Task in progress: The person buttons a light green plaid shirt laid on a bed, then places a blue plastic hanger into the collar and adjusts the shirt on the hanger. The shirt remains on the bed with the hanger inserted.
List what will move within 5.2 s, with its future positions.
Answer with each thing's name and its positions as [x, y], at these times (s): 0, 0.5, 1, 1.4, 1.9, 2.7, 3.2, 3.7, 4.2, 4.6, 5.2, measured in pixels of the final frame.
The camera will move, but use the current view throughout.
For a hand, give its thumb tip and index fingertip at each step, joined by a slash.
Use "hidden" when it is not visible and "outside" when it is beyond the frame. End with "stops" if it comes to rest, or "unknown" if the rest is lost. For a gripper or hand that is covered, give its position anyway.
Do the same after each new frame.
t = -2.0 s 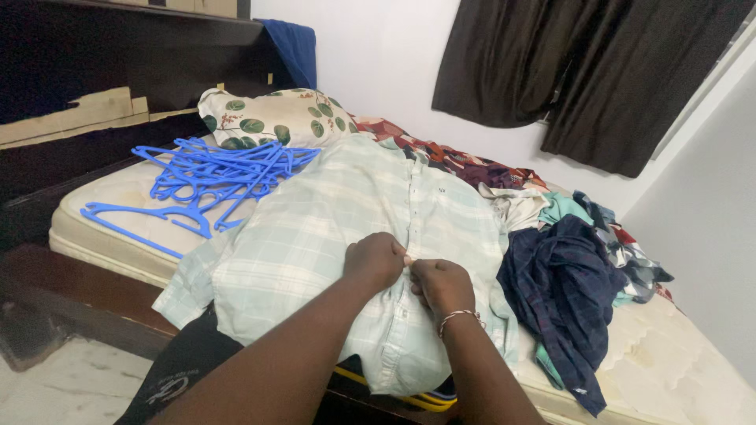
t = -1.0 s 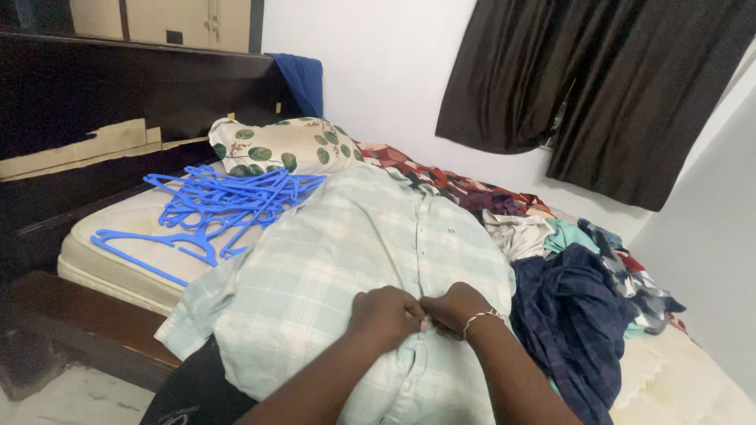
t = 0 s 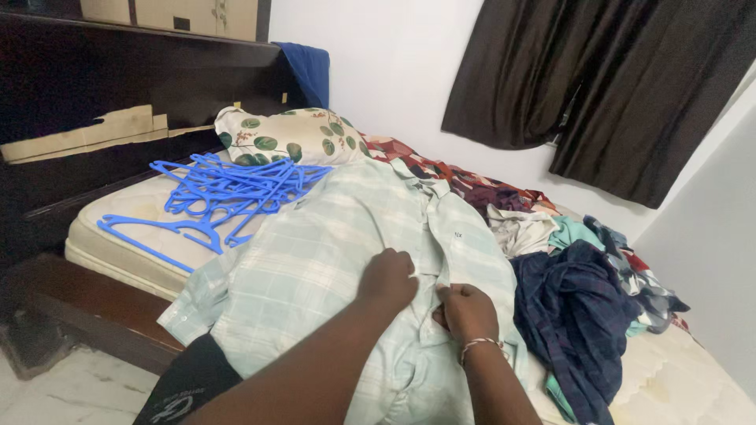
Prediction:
light green plaid shirt: [378, 287] [369, 286] [368, 282] [367, 284] [367, 284] [366, 284] [363, 284] [365, 283] [362, 283] [368, 279] [369, 274]
left hand: [415, 277]/[410, 270] [417, 287]/[412, 286] [419, 278]/[410, 271] [417, 280]/[412, 275] [417, 282]/[411, 275] [418, 284]/[400, 271] [413, 282]/[397, 260] [413, 274]/[395, 255] [414, 281]/[399, 266] [414, 284]/[402, 269] [421, 298]/[408, 280]
right hand: [441, 288]/[439, 298] [423, 283]/[431, 287] [419, 280]/[428, 285] [427, 282]/[426, 295] [411, 289]/[423, 296] [414, 291]/[422, 299] [422, 287]/[423, 300] [416, 282]/[419, 296] [434, 274]/[441, 281] [418, 275]/[440, 279] [432, 251]/[439, 261]

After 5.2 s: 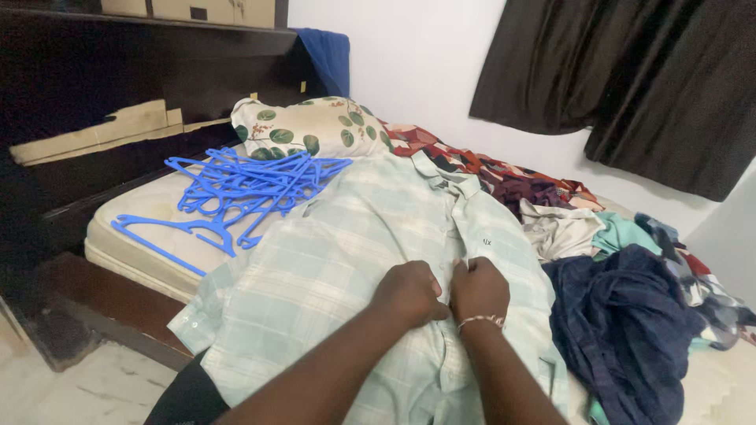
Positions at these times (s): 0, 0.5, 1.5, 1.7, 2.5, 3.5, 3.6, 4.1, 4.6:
light green plaid shirt: [387, 286] [398, 290] [403, 284] [402, 283] [400, 280] [397, 286] stops
left hand: [446, 316]/[431, 295] [442, 274]/[433, 268] [445, 262]/[438, 263] [444, 260]/[437, 265] [440, 262]/[433, 262] [434, 272]/[427, 251] [434, 273]/[426, 252] [437, 275]/[428, 253] [430, 230]/[428, 229]
right hand: [457, 260]/[466, 271] [453, 272]/[461, 285] [454, 271]/[451, 274] [448, 268]/[451, 271] [443, 258]/[444, 272] [437, 264]/[450, 276] [440, 261]/[452, 274] [447, 242]/[454, 250] [444, 245]/[453, 249]

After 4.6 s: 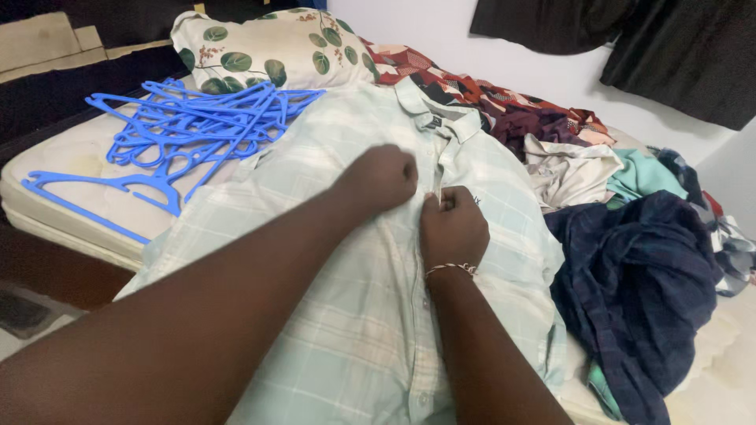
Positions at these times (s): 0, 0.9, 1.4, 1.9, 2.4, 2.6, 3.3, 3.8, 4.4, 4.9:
light green plaid shirt: [372, 248] [366, 243] [360, 244] [359, 245] [361, 245] [361, 246] [362, 229] [359, 214] [357, 215] [361, 225]
left hand: [412, 176]/[410, 175] [422, 204]/[421, 192] [420, 194]/[421, 186] [420, 193]/[418, 185] [422, 190]/[417, 184] [419, 192]/[410, 174] [416, 205]/[419, 181] [420, 207]/[413, 196] [392, 169]/[388, 150] [255, 165]/[247, 160]
right hand: [430, 196]/[441, 200] [440, 191]/[446, 198] [422, 192]/[432, 198] [432, 194]/[432, 198] [416, 198]/[427, 206] [423, 198]/[426, 212] [419, 181]/[437, 220] [500, 188]/[487, 198] [407, 169]/[419, 154] [406, 172]/[412, 146]

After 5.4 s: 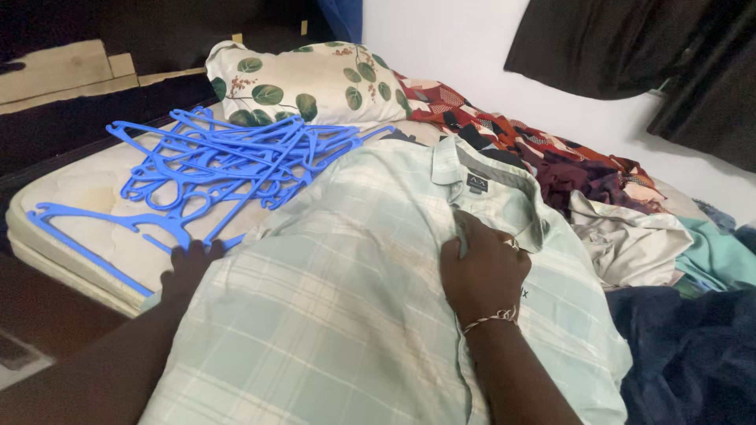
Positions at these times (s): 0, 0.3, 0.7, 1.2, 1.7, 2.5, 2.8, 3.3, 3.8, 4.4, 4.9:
blue plastic hanger: [122, 236] [145, 237] [128, 239] [130, 236] [128, 238] [191, 153] [193, 152] [193, 114] [170, 89] [202, 126] [164, 151]
pile of blue plastic hangers: [230, 158] [230, 158] [230, 158] [230, 158] [230, 158] [247, 160] [252, 160] [256, 164] [234, 168] [246, 164] [238, 170]
left hand: [229, 278]/[219, 245] [223, 269]/[218, 244] [209, 264]/[187, 246] [167, 283]/[143, 283] [165, 302]/[157, 299] [187, 174]/[174, 169] [202, 153]/[201, 143] [202, 106]/[206, 105] [167, 77]/[153, 64] [194, 133]/[187, 134] [137, 149]/[131, 156]

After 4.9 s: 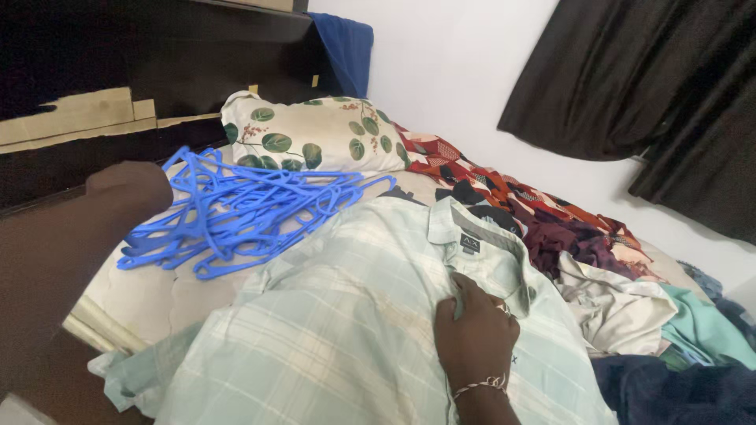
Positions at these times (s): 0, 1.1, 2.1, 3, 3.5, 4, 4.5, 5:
blue plastic hanger: [177, 195] [246, 72] [451, 270] [455, 295] [448, 294] [442, 299] stops
blue plastic hanger: hidden [286, 141] [356, 195] [368, 207] [354, 207] [374, 217] [411, 227] [415, 222]
left hand: [151, 191]/[144, 197] [217, 82]/[216, 69] [417, 303]/[444, 289] [410, 282]/[410, 250] [427, 247]/[415, 207] [423, 259]/[434, 247] [423, 283]/[440, 274] [429, 275]/[449, 265]
right hand: [447, 300]/[455, 276] [446, 303]/[454, 277] [496, 300]/[543, 304] [521, 318]/[556, 318] [513, 315]/[551, 320] [507, 316]/[547, 321] [501, 315]/[538, 312] [500, 313]/[540, 310]

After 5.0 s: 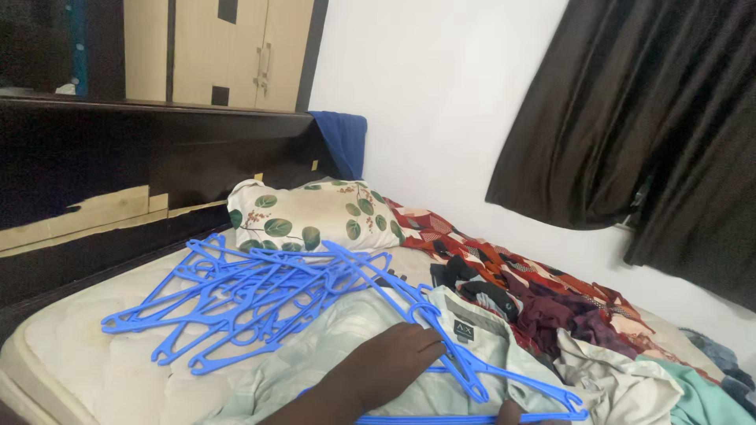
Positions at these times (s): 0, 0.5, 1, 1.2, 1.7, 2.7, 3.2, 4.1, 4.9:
blue plastic hanger: [446, 386] [438, 383] [432, 374] [430, 376] [429, 376] [420, 369] [419, 370] [422, 368] [429, 369]
blue plastic hanger: [404, 309] [414, 289] [429, 287] [402, 325] [406, 262] [257, 222] [135, 319] [57, 403] [40, 406]
left hand: [421, 365]/[441, 353] [423, 364]/[447, 348] [432, 392]/[448, 346] [438, 382]/[424, 350] [412, 342]/[411, 291] [228, 212]/[251, 223] [225, 332]/[215, 321] [172, 383]/[177, 376] [96, 413]/[60, 424]
right hand: [505, 399]/[549, 395] [502, 397]/[551, 395] [488, 391]/[537, 399] [486, 393]/[539, 403] [481, 392]/[533, 398] [477, 384]/[523, 386] [477, 387]/[515, 385] [482, 386]/[507, 382] [486, 388]/[508, 386]

